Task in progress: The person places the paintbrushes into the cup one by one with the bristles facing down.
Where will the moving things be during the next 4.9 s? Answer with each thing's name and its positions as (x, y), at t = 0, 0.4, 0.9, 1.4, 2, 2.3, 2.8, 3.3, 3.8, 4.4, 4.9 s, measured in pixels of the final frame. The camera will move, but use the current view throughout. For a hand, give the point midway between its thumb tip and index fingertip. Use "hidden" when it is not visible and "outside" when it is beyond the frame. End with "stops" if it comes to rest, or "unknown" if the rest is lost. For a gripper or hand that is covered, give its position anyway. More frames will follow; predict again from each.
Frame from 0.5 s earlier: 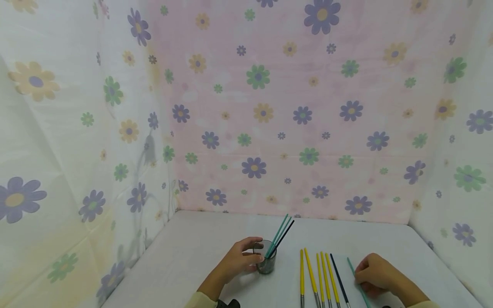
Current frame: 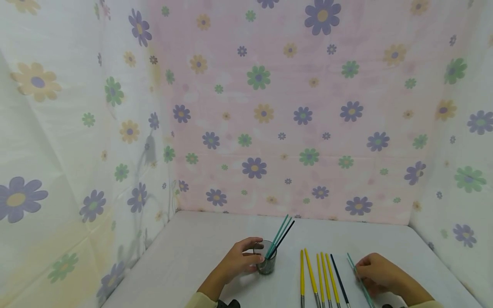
teal paintbrush: (360, 281) (356, 275) (344, 258) (330, 245) (319, 236) (317, 234) (311, 231) (303, 227) (293, 228) (282, 236) (279, 241)
right hand: (350, 272) (345, 259) (335, 243) (324, 229) (315, 219) (314, 215) (310, 215) (303, 216) (293, 221) (282, 228) (278, 232)

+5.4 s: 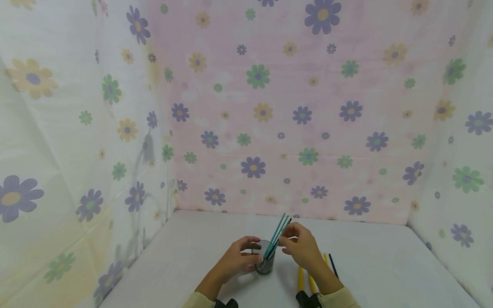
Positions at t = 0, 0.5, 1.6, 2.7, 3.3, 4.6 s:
dark blue paintbrush: (335, 269) (335, 269) (335, 269) (341, 283) (341, 284) (345, 277)
right hand: (275, 235) (281, 233) (306, 252) (329, 272) (332, 274) (332, 260)

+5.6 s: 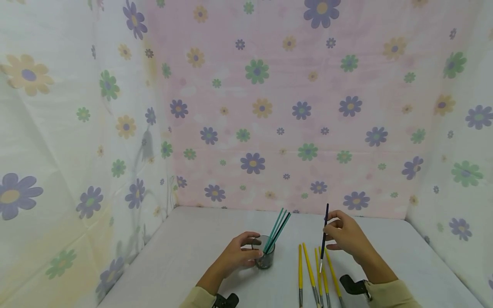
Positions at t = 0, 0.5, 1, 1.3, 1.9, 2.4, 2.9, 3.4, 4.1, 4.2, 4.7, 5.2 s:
dark blue paintbrush: (324, 240) (314, 227) (306, 216) (296, 220) (286, 227) (279, 234) stops
right hand: (319, 224) (314, 211) (308, 205) (298, 208) (285, 218) (279, 225) (276, 228) (276, 229) (285, 233) (286, 235) (297, 241) (312, 255)

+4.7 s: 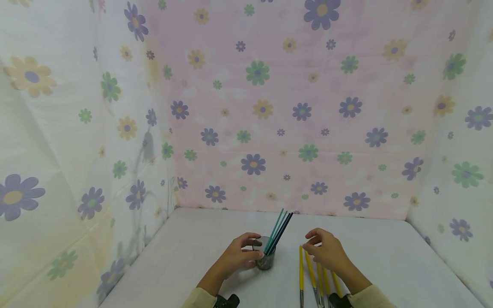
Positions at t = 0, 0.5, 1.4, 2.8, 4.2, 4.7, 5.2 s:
yellow paintbrush: (336, 284) (336, 284) (342, 281) (355, 276) (325, 238) (316, 225) (306, 222)
right hand: (298, 242) (312, 256) (329, 269) (340, 260) (316, 219) (312, 211) (306, 210)

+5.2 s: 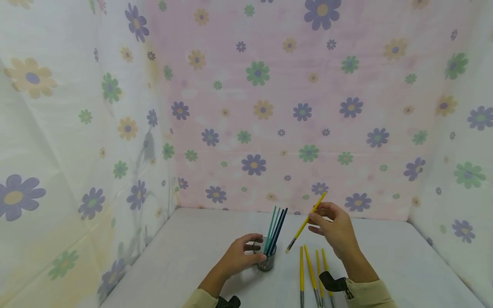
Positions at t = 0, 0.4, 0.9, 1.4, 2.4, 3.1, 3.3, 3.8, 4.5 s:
yellow paintbrush: (306, 222) (294, 224) (285, 231) (280, 237) stops
yellow paintbrush: (326, 268) (326, 268) (326, 268) (326, 268) (326, 268) (326, 268) (326, 268) (326, 268) (329, 280)
right hand: (306, 210) (295, 213) (283, 222) (278, 227) (280, 233) (293, 243) (298, 248) (309, 258) (319, 267)

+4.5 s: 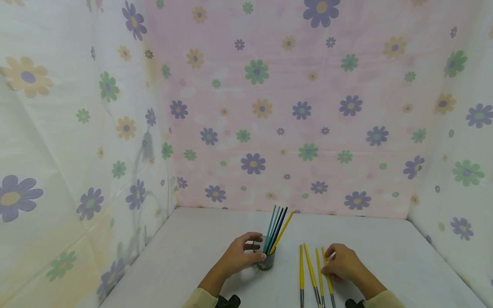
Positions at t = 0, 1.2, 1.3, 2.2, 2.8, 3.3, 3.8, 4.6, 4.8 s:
yellow paintbrush: (329, 279) (335, 275) (334, 272) (319, 244) (309, 225) (303, 219) (291, 223) (281, 234) (280, 234)
right hand: (319, 266) (323, 257) (322, 254) (312, 227) (304, 212) (300, 210) (291, 214) (277, 227) (276, 228)

